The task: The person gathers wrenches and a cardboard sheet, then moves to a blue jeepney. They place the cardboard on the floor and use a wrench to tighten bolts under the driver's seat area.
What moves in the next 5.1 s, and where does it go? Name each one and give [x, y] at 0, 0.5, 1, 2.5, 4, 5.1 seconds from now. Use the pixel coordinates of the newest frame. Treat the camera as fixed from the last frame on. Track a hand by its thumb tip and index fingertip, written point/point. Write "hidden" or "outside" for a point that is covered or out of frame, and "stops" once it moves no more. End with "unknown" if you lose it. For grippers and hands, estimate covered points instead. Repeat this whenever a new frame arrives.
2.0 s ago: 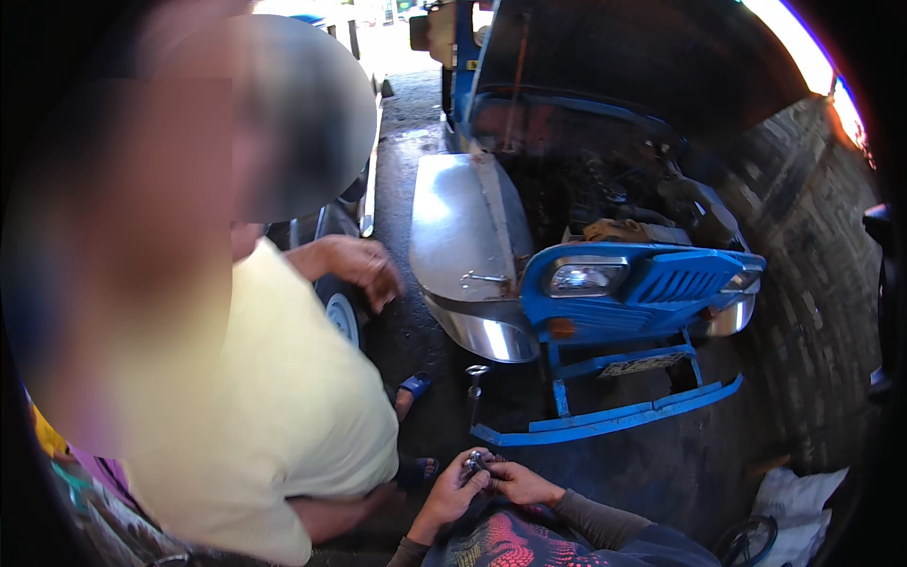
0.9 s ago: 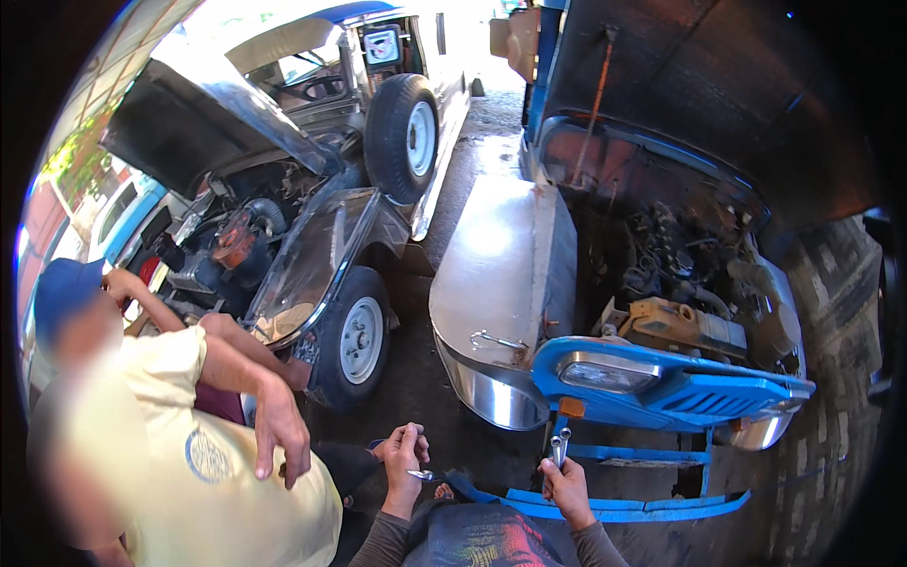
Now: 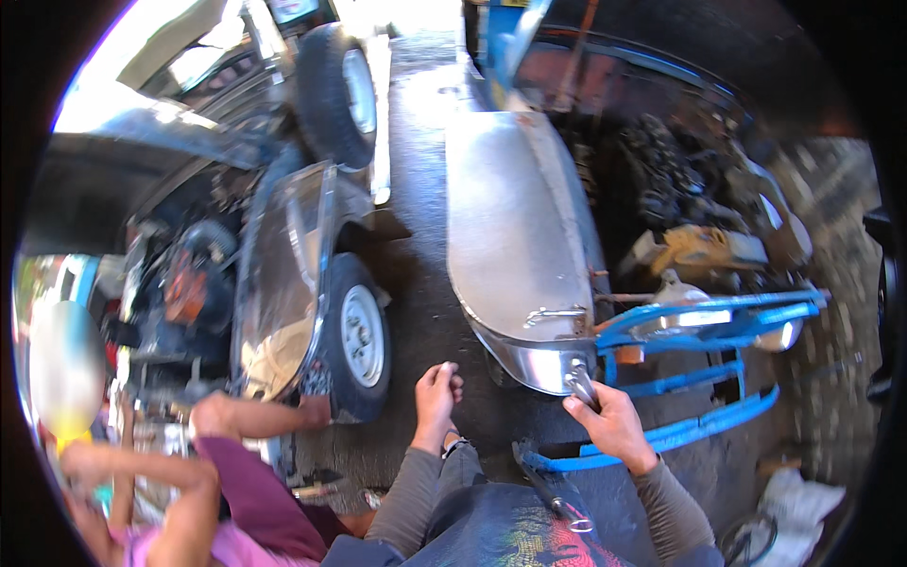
silver combination wrench: hidden hidden hidden [405, 54] [469, 38] [533, 10]
silver combination wrench: [582, 387] [502, 357] [468, 300] [437, 83] [474, 46] [506, 51]
left hand: [446, 366]/[455, 371] [354, 382]/[361, 386] [390, 308]/[394, 313] [406, 51]/[408, 52] [475, 34]/[478, 38] [542, 8]/[543, 13]
right hand: [567, 401]/[575, 407] [490, 378]/[510, 372] [461, 321]/[475, 314] [431, 85]/[431, 88] [472, 45]/[471, 47] [502, 49]/[502, 52]

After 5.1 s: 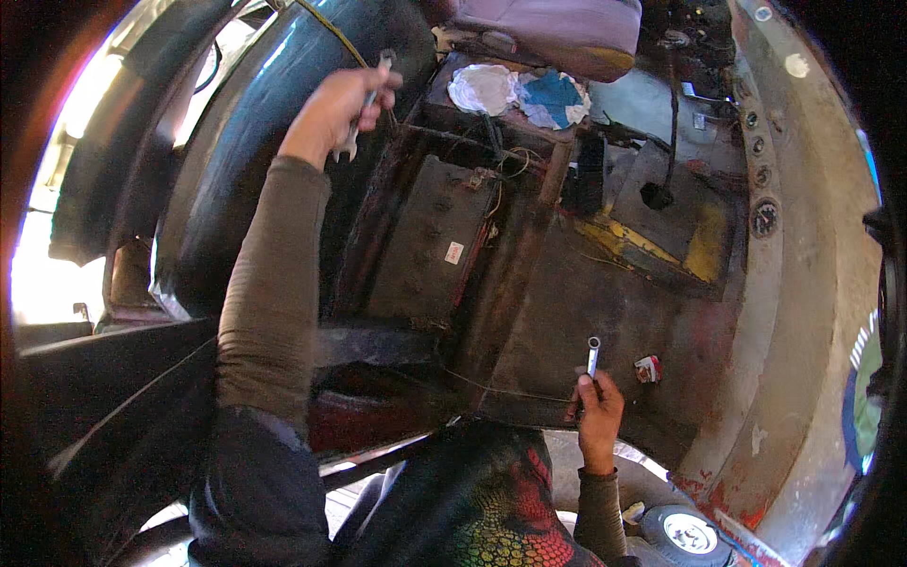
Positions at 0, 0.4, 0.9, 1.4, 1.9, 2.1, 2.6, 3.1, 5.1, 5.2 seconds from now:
silver combination wrench: [364, 106] [345, 235] [384, 216] [410, 206] [408, 206] [408, 201] [405, 184] [468, 156] [480, 162] [479, 162]
silver combination wrench: [591, 369] [598, 341] [596, 286] [537, 313] [514, 311] [488, 302] [467, 258] [465, 203] [482, 197] [482, 198]
left hand: [389, 69]/[401, 84] [369, 213]/[371, 226] [390, 220]/[391, 231] [414, 214]/[405, 218] [415, 211]/[413, 220] [411, 205]/[406, 207] [420, 188]/[410, 193] [475, 172]/[464, 170] [479, 175]/[472, 169] [479, 175]/[473, 169]
right hand: [584, 379]/[577, 374] [593, 349]/[585, 344] [599, 298]/[588, 296] [539, 321]/[531, 310] [513, 328]/[510, 316] [491, 318]/[485, 306] [466, 265]/[458, 260] [459, 199]/[456, 200] [482, 200]/[481, 210] [483, 202]/[483, 212]

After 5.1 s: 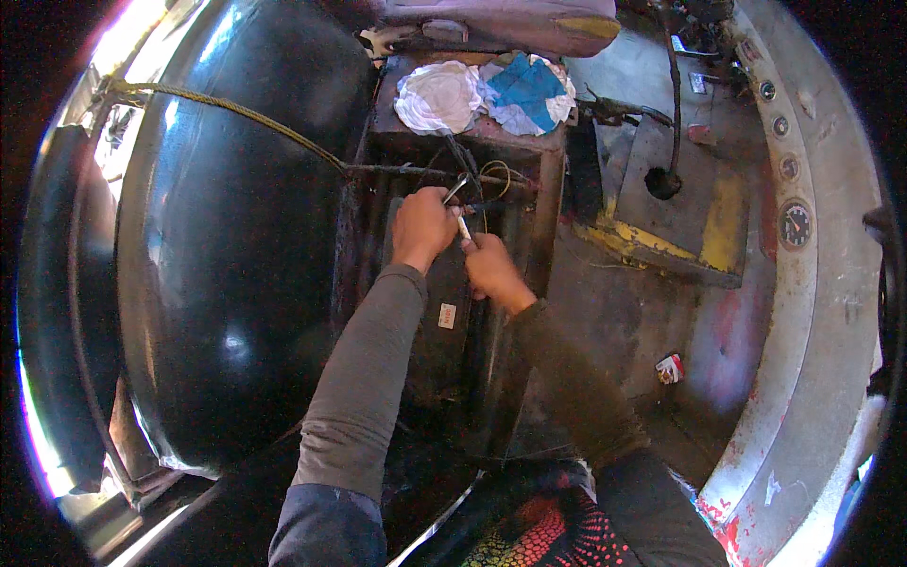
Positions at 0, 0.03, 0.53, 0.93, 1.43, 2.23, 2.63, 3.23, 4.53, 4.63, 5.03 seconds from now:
silver combination wrench: [453, 191] [453, 192] [453, 187] [447, 187] [449, 189] [445, 191] [438, 187] [436, 189] [424, 202] [404, 204] [370, 224]
silver combination wrench: [465, 231] [466, 231] [453, 231] [467, 226] hidden hidden [449, 227] [453, 222] [455, 212] [437, 223] [389, 246]
left hand: [456, 209]/[447, 200] [456, 209]/[447, 200] [453, 205]/[445, 201] [451, 203]/[441, 202] [456, 203]/[440, 197] [453, 204]/[442, 202] [448, 199]/[438, 201] [449, 200]/[442, 201] [447, 203]/[439, 211] [429, 206]/[428, 215] [376, 209]/[393, 227]
right hand: [466, 237]/[468, 244] [467, 238]/[470, 244] [449, 243]/[437, 247] [471, 235]/[473, 250] [413, 238]/[405, 228] [419, 240]/[416, 230] [451, 238]/[447, 245] [461, 233]/[460, 242] [454, 225]/[457, 226] [437, 233]/[437, 237] [454, 209]/[464, 194]

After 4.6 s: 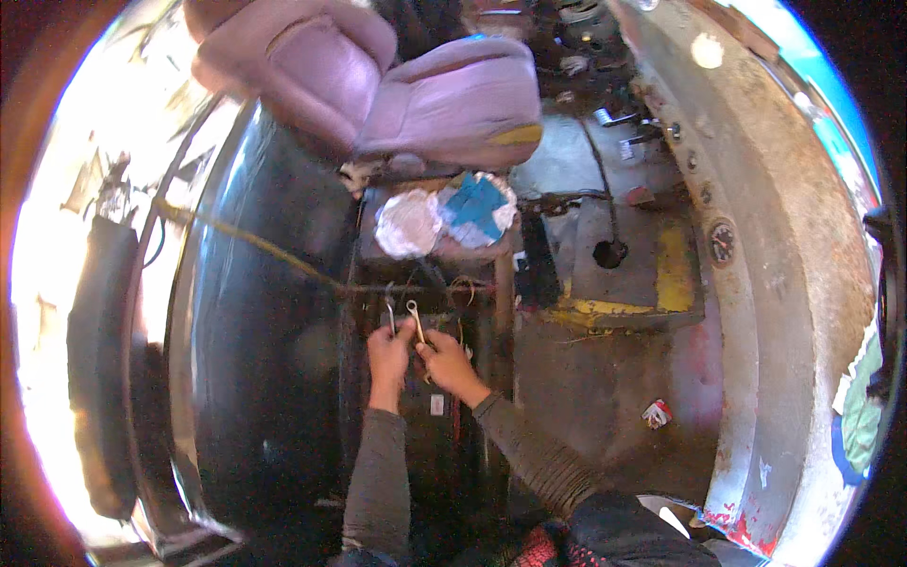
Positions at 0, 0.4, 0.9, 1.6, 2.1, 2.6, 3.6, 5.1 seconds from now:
silver combination wrench: [391, 320] [366, 339] [330, 303] [189, 294] [170, 285] [165, 282] [156, 300] [165, 312]
silver combination wrench: [419, 333] [383, 355] [351, 334] [204, 312] [182, 297] [181, 297] [159, 305] [170, 321]
left hand: [411, 321]/[412, 328] [370, 326]/[385, 340] [340, 296]/[353, 315] [189, 259]/[216, 274] [158, 254]/[184, 256] [155, 254]/[183, 259] [142, 261]/[160, 256] [146, 270]/[161, 275]
right hand: [420, 342]/[421, 345] [432, 320]/[439, 307] [441, 322]/[435, 309] [449, 323]/[449, 302] [451, 317]/[447, 300] [456, 311]/[455, 297] [435, 321]/[435, 313] [428, 322]/[435, 325]

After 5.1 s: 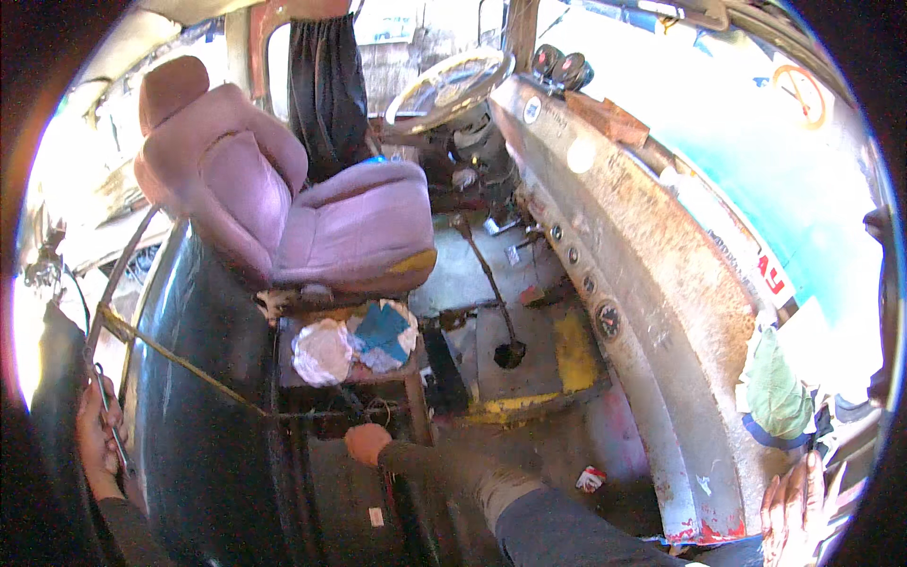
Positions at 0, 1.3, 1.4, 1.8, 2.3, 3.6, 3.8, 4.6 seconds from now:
black battery cable: [357, 408] [351, 403] [352, 407] [349, 405] [350, 410] hidden hidden [337, 409]
left hand: [90, 375]/[104, 384] [94, 376]/[107, 386] [91, 375]/[105, 385] [93, 376]/[106, 387] [93, 378]/[103, 381] [117, 314]/[127, 318] [121, 307]/[131, 311] [94, 364]/[100, 357]
right hand: [352, 442]/[358, 444] [350, 442]/[350, 434] [350, 444]/[349, 436] [351, 445]/[343, 433] [337, 442]/[343, 436] [318, 436]/[326, 439] [316, 433]/[323, 436] [328, 441]/[333, 441]

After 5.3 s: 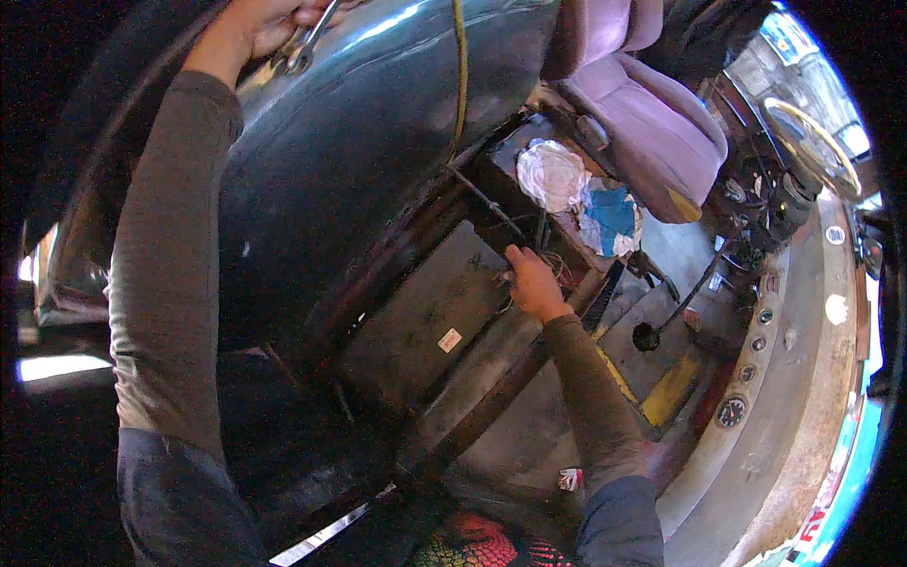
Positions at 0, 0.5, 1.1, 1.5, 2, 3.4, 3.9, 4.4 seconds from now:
silver combination wrench: [299, 40] [293, 49] [296, 42] [297, 41] [294, 45] outside [304, 6] [572, 309]
silver combination wrench: [317, 31] [308, 43] [314, 33] [313, 34] [312, 36] [298, 7] [302, 16] [574, 319]
left hand: outside outside outside outside outside outside outside [598, 244]/[612, 271]
right hand: [512, 280]/[510, 259] [511, 272]/[519, 257] [511, 274]/[520, 257] [513, 274]/[513, 252] [505, 278]/[513, 266] [455, 319]/[457, 298] [494, 374]/[503, 357] [476, 472]/[486, 459]

